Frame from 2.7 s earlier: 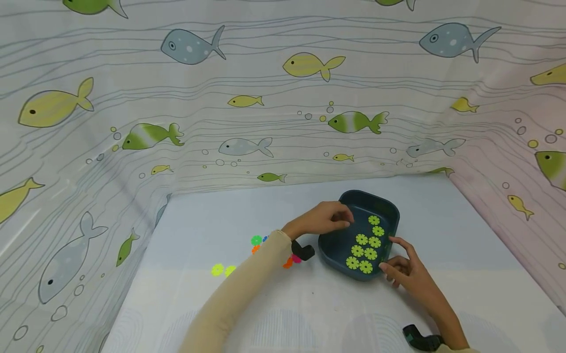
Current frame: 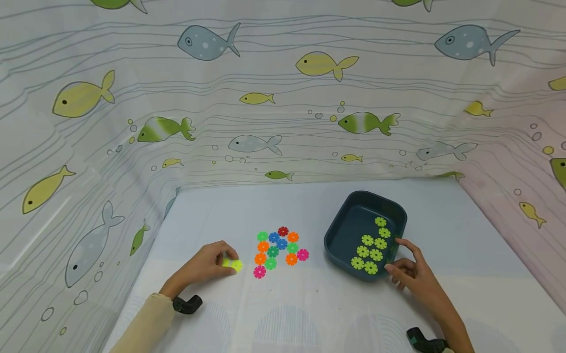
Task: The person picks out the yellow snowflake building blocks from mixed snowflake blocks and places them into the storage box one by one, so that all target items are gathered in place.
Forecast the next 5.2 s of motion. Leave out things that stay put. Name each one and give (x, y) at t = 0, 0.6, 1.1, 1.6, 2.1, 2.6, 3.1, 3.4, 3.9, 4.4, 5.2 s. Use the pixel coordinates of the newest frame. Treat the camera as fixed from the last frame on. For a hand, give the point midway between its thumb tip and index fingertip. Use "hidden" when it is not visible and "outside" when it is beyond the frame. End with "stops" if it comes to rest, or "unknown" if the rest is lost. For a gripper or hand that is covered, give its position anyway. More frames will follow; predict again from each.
yellow snowflake block: (237, 265) (238, 264) (244, 257) (251, 251) (261, 243) (272, 239) (284, 235) (293, 234) (308, 231) (327, 228) (361, 225)
left hand: (229, 268) (232, 263) (240, 258) (246, 251) (256, 245) (266, 241) (279, 236) (288, 234) (303, 232) (323, 229) (358, 226)

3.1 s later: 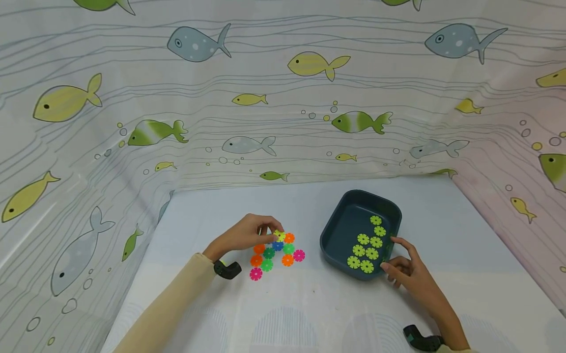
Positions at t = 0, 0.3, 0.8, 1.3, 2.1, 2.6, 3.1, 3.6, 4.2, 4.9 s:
yellow snowflake block: (279, 236) (288, 235) (304, 232) (323, 228) (356, 224) (367, 225) stops
left hand: (274, 238) (283, 236) (298, 232) (318, 229) (354, 225) (365, 225) (367, 225) (367, 228) (367, 228) (359, 224)

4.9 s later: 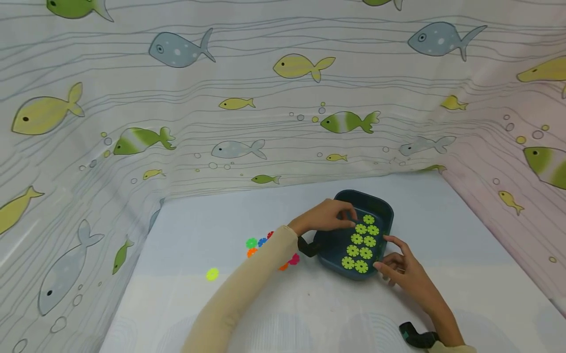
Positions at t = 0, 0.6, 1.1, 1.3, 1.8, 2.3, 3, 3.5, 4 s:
left hand: (351, 224) (327, 223) (297, 230) (284, 234) (256, 245) (232, 258) (208, 273) (206, 277) (206, 271)

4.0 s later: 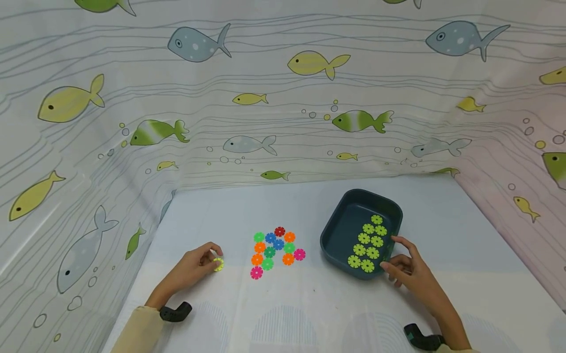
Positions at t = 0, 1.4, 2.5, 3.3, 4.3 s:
yellow snowflake block: (218, 264) (242, 244) (270, 229) (301, 221) (342, 215)
left hand: (215, 263) (238, 246) (267, 231) (297, 223) (340, 217)

